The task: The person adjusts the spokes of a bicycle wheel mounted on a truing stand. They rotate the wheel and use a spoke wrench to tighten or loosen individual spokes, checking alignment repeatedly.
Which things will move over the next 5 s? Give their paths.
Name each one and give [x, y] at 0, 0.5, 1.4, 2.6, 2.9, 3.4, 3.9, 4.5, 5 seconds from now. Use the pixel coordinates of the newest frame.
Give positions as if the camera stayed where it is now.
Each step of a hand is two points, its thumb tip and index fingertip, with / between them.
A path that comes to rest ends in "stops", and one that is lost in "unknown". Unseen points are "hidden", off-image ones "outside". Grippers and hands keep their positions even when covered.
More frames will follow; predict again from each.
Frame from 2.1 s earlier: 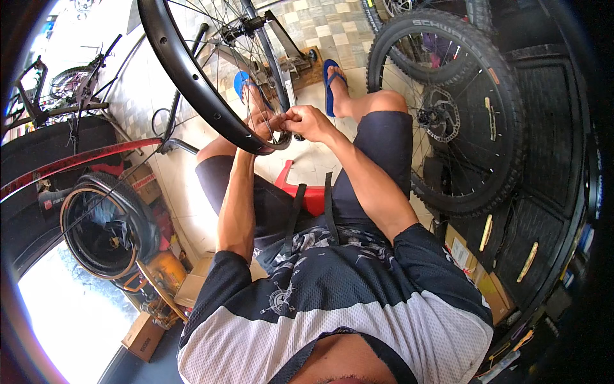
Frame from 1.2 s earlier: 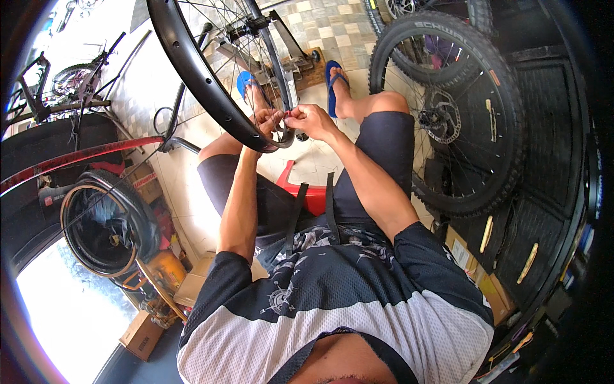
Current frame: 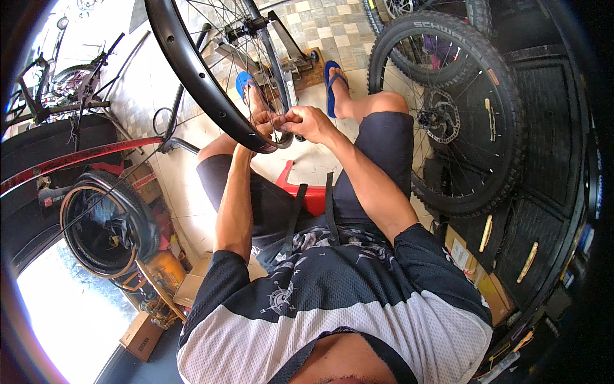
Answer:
left hand: [281, 116]/[279, 121] [281, 112]/[276, 124] [277, 104]/[278, 111] [283, 106]/[281, 118] [282, 116]/[279, 125] [271, 107]/[270, 121] [279, 113]/[278, 120] [288, 114]/[275, 124] [282, 111]/[279, 121]

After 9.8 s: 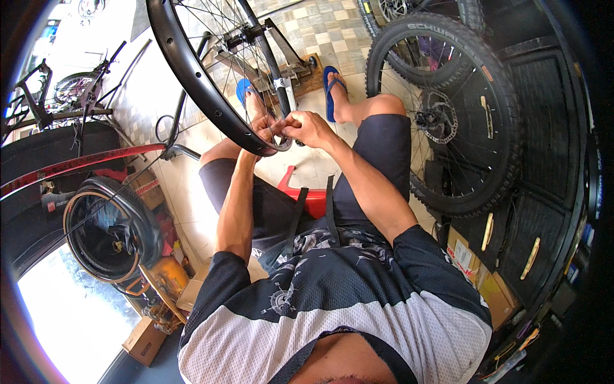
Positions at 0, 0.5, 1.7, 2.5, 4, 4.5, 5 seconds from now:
left hand: [284, 120]/[278, 129] [262, 108]/[264, 120] [285, 115]/[277, 125] [280, 119]/[276, 128] stops

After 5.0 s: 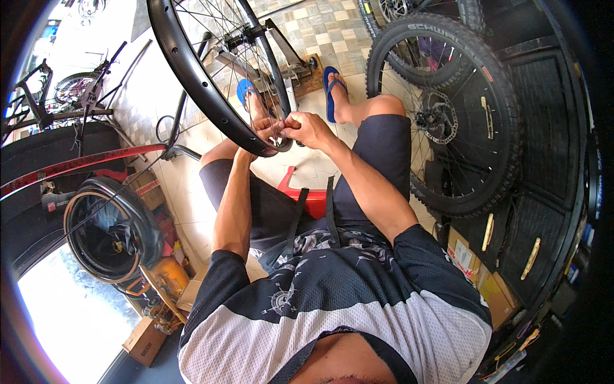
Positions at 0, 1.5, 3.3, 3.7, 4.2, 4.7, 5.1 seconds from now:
right hand: [283, 133]/[289, 128] [283, 129]/[289, 126] [283, 132]/[284, 131] [291, 123]/[297, 122] [283, 131]/[289, 127] [286, 126]/[286, 125] [282, 132]/[289, 128]

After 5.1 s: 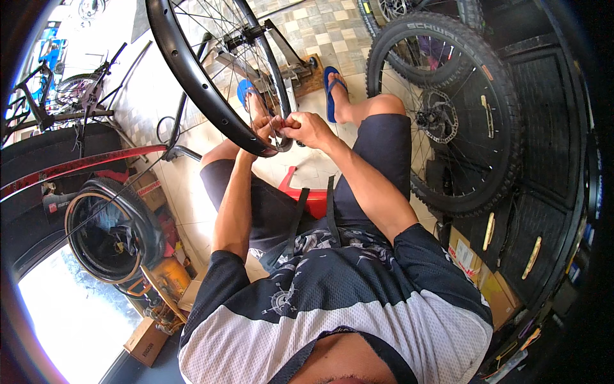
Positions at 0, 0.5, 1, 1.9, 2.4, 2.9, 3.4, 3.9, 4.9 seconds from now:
small red spoke wrench: [282, 126] [287, 124] [296, 107] [293, 110] [289, 120] [284, 124] [286, 124] [284, 123] [286, 113]
left hand: [280, 118]/[278, 126] [286, 119]/[280, 130] [256, 104]/[272, 107] [256, 102]/[274, 106] [277, 112]/[278, 113] [279, 118]/[282, 127] [283, 116]/[281, 126] [275, 114]/[277, 126] [256, 109]/[259, 118]
right hand: [282, 132]/[289, 128] [286, 128]/[288, 125] [298, 109]/[304, 109] [296, 113]/[303, 113] [288, 125]/[295, 124] [282, 128]/[288, 126] [286, 127]/[284, 125] [283, 129]/[287, 126] [288, 117]/[291, 116]

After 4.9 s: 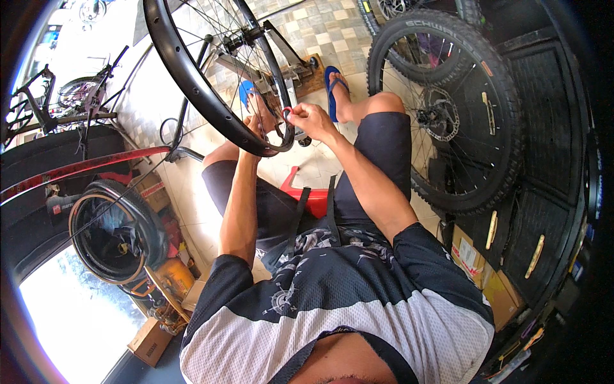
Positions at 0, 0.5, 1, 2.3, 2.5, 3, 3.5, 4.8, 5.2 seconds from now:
small red spoke wrench: [287, 113] [289, 120] [284, 126] [284, 126] [286, 124] [292, 112] [286, 122] [282, 125] [287, 123]
left hand: [257, 110]/[260, 119] [280, 116]/[280, 118] [281, 121]/[279, 131] [284, 120]/[278, 129] [285, 118]/[277, 128] [269, 110]/[275, 113] [279, 113]/[282, 116] [280, 118]/[281, 128] [283, 120]/[283, 127]
right hand: [289, 118]/[292, 116] [287, 127]/[295, 125] [281, 132]/[287, 128] [282, 132]/[285, 128] [286, 130]/[287, 126] [292, 117]/[297, 115] [284, 127]/[291, 128] stops

